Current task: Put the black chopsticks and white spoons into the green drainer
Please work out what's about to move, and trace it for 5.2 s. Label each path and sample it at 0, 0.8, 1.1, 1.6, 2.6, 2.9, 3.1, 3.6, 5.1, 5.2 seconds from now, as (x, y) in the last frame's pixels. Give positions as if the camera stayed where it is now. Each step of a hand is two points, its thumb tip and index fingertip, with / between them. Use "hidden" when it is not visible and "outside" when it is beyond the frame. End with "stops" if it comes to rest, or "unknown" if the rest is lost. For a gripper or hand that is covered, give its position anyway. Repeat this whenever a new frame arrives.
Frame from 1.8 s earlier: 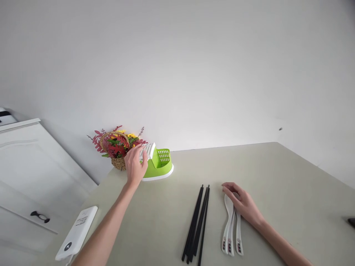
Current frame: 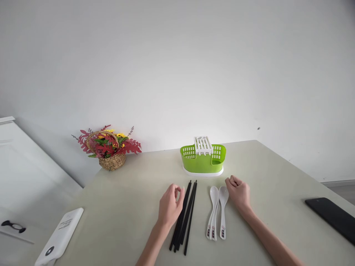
pair of black chopsticks: (181, 214) (178, 212) (172, 208) (172, 201) (173, 185) (171, 183) (172, 183) (173, 183) (191, 149) (191, 148)
left hand: (182, 190)/(180, 195) (179, 210)/(175, 214) (172, 212)/(168, 214) unknown
right hand: (229, 182)/(238, 188) (225, 172)/(218, 165) (231, 175)/(224, 164) (219, 185)/(210, 178) (167, 170)/(172, 179) (162, 170)/(168, 180) (161, 169)/(167, 179) (165, 170)/(170, 179) (186, 136)/(190, 143) (187, 134)/(190, 140)

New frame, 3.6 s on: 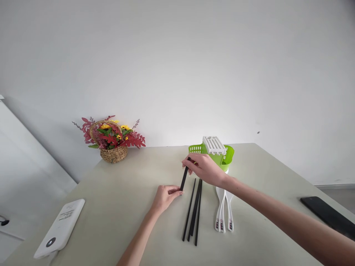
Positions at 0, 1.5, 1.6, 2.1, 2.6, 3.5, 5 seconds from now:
pair of black chopsticks: (185, 175) (200, 145) (201, 144) stops
pair of black chopsticks: (190, 211) (190, 211) (190, 211) (190, 211) (190, 211) (176, 186) (208, 197)
left hand: (184, 191)/(183, 193) (181, 187)/(181, 194) (181, 186)/(181, 193) (184, 189)/(183, 195) (194, 200)/(188, 198) (177, 187)/(178, 191) (219, 195)/(216, 196)
right hand: (183, 161)/(186, 170) (197, 131)/(200, 138) (198, 129)/(200, 136) (212, 147)/(208, 141) (250, 209)/(248, 205) (250, 213)/(245, 209) (240, 216)/(229, 218)

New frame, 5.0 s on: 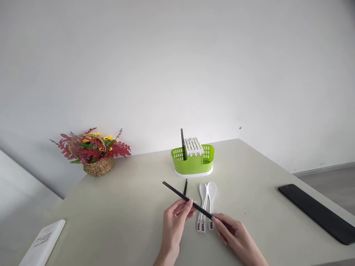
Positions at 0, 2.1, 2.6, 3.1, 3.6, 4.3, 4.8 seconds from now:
pair of black chopsticks: (190, 202) (182, 146) stops
pair of black chopsticks: (184, 197) (184, 197) (172, 211) (157, 189) (154, 181) (159, 188) (157, 191)
left hand: (193, 201)/(194, 201) (167, 148)/(165, 149) (175, 205)/(176, 205) (162, 192)/(165, 194) (164, 185)/(165, 183) (171, 189)/(171, 190) (168, 192)/(169, 192)

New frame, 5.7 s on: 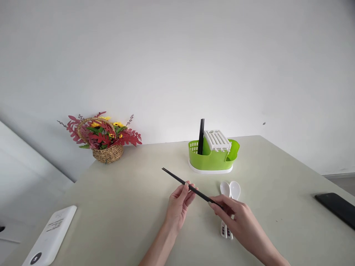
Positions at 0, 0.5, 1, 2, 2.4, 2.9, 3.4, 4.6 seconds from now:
pair of black chopsticks: (193, 189) (196, 191) (200, 194) (200, 195) (190, 188) (176, 175) (177, 127) (197, 137)
left hand: (188, 185)/(189, 183) (187, 185)/(188, 184) (193, 187)/(194, 188) (192, 186)/(193, 188) (180, 182)/(180, 181) (169, 171)/(168, 170) (181, 124)/(177, 125) (188, 135)/(185, 138)
right hand: (212, 205)/(210, 208) (220, 207)/(218, 212) (228, 214)/(225, 216) (227, 213)/(223, 217) (243, 222)/(240, 222) (255, 222)/(250, 223) (256, 220)/(251, 226) (255, 214)/(250, 223)

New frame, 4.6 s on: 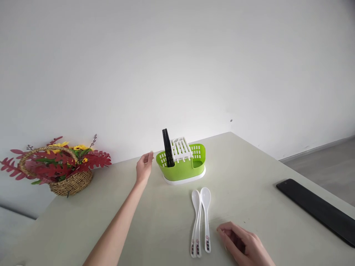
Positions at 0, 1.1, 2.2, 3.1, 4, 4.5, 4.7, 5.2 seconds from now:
white spoon: (206, 217) (209, 219) (185, 177) (166, 170) (168, 171) stops
left hand: (153, 153)/(154, 155) (150, 197)/(155, 203) (149, 198)/(155, 206) (153, 200)/(158, 209) (154, 201)/(159, 209) stops
right hand: (220, 232)/(220, 241) (208, 200)/(210, 198) (183, 160)/(187, 152) (166, 171)/(168, 171) (170, 177)/(164, 170) (179, 201)/(175, 198) (194, 198)/(194, 195) (197, 204)/(201, 201)

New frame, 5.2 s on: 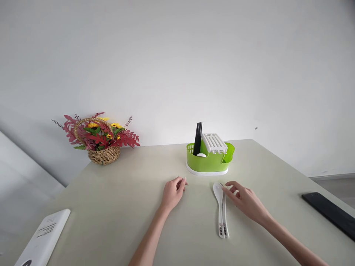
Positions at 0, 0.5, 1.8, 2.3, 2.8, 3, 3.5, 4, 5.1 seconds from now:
white spoon: (224, 209) (225, 209) (226, 130) (191, 144) (193, 147) (192, 154) (193, 153) (193, 153) hidden
white spoon: (220, 208) (220, 208) (220, 208) (220, 208) (220, 208) (220, 208) (220, 208) (220, 208) (220, 147)
left hand: (186, 179)/(187, 188) (186, 180)/(187, 188) (186, 181)/(187, 190) (186, 183)/(188, 192) (187, 182)/(188, 192) (187, 182)/(188, 192) (187, 182)/(188, 192) (197, 186)/(195, 191) (211, 134)/(206, 135)
right hand: (224, 189)/(225, 188) (221, 186)/(221, 190) (245, 120)/(239, 115) (203, 138)/(202, 135) (199, 147)/(195, 146) (196, 154)/(194, 154) (203, 165)/(197, 155) (252, 216)/(248, 208) (255, 215)/(250, 214)

